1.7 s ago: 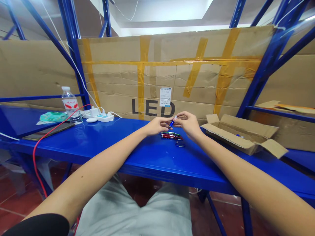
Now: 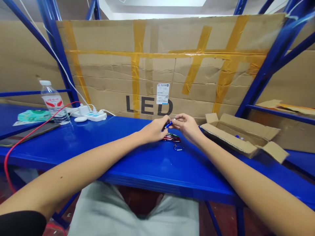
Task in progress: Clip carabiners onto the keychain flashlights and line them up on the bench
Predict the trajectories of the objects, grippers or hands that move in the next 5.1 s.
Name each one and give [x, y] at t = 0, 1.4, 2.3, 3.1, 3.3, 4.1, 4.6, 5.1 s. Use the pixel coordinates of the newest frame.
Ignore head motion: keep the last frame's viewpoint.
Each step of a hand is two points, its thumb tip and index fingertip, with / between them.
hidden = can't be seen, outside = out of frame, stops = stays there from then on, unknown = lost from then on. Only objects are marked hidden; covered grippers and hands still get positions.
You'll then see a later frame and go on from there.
blue keychain flashlight: [168, 125] hidden hidden [191, 146] [186, 145] stops
small open cardboard box of flashlights: [240, 137] [240, 137] [240, 137] [240, 137] [243, 133] [232, 140] [226, 142] [211, 137]
left hand: [167, 130]/[171, 126] [155, 127]/[154, 130] [155, 137]/[152, 139] [171, 148]/[169, 148] [170, 147]/[167, 147] [164, 142]/[165, 146] stops
right hand: [171, 120]/[176, 119] [185, 128]/[181, 131] [168, 141]/[163, 140] [183, 138]/[185, 138] [206, 121]/[207, 122] [228, 149]/[225, 152] [227, 156]/[222, 157] [213, 147]/[210, 150]

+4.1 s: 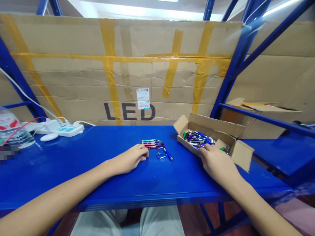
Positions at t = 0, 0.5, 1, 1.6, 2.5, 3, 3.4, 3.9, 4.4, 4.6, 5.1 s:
small open cardboard box of flashlights: [209, 140] [204, 142] [192, 138] stops
left hand: [146, 156]/[147, 160] [144, 155]/[144, 158] [146, 158]/[145, 161] [144, 159]/[145, 163] [176, 129]/[179, 133] [148, 147]/[147, 147] [141, 160]/[142, 162] [177, 133]/[177, 137] [186, 139]/[189, 138] [188, 137]/[194, 137] [182, 135]/[186, 136]
right hand: [204, 154]/[202, 156] [203, 161]/[200, 162] [192, 154]/[190, 155] stops

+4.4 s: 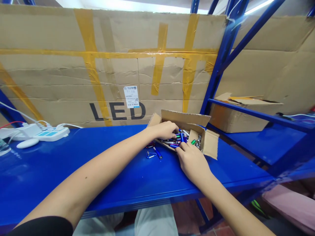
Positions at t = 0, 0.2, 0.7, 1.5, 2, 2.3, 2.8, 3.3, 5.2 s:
small open cardboard box of flashlights: [182, 134] [182, 134] [182, 134] [182, 134] [182, 135] [182, 135] [182, 135] [182, 135] [211, 131]
left hand: [175, 136]/[177, 135] [176, 135]/[183, 133] [170, 132]/[175, 134] [167, 133]/[169, 135] [169, 133]/[169, 137] [169, 135]/[169, 136] [170, 135]/[169, 138] [169, 136]/[170, 138] [123, 150]/[127, 151]
right hand: [179, 151]/[177, 152] [180, 152]/[178, 153] [179, 151]/[178, 153] [181, 152]/[177, 153] [180, 152]/[178, 153] [181, 151]/[178, 153] [181, 152]/[178, 153] [180, 151]/[178, 152] [192, 135]/[196, 134]

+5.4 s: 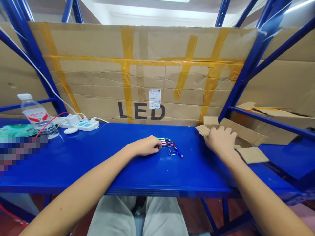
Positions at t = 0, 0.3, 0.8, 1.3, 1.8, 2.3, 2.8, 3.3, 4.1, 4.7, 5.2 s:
blue keychain flashlight: [179, 152] [179, 152] [181, 153] [170, 139] [168, 137] [166, 137] [170, 134] [169, 136] [167, 136] stops
left hand: [156, 150]/[159, 152] [158, 152]/[160, 152] [155, 144]/[157, 146] [159, 151]/[160, 154] [164, 135]/[166, 138] [159, 137]/[160, 139] [166, 141]/[173, 135] [162, 140]/[171, 134] [154, 150]/[154, 152] [164, 140]/[166, 139] [159, 143]/[161, 143]

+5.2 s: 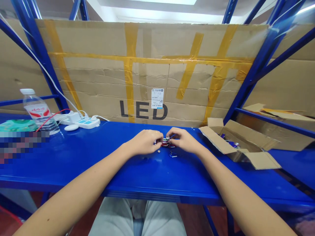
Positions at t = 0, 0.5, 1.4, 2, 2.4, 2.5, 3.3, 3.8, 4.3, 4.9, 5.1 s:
blue keychain flashlight: [168, 138] [168, 139] [171, 134] [166, 134] [161, 136] [159, 135] [164, 136] [162, 135] [161, 135] [164, 137] [165, 138]
blue carabiner with end cap: [173, 155] [173, 155] [173, 155] [173, 155] [173, 155] [174, 154] [173, 136] [169, 136] [170, 137] stops
left hand: [160, 144]/[162, 144] [159, 148]/[160, 150] [166, 141]/[166, 140] [166, 134]/[165, 132] [163, 128]/[164, 130] [159, 126]/[161, 128] [167, 135]/[167, 135] [167, 136]/[167, 136] [167, 136]/[164, 135] [165, 137]/[169, 138] [166, 139]/[170, 140]
right hand: [170, 140]/[167, 140] [171, 142]/[168, 141] [170, 137]/[169, 135] [167, 139]/[164, 138] [168, 144]/[170, 146] [171, 151]/[174, 151] [169, 136]/[173, 136] [168, 137]/[168, 138] [170, 136]/[168, 139] [172, 137]/[172, 143] [172, 137]/[173, 143]

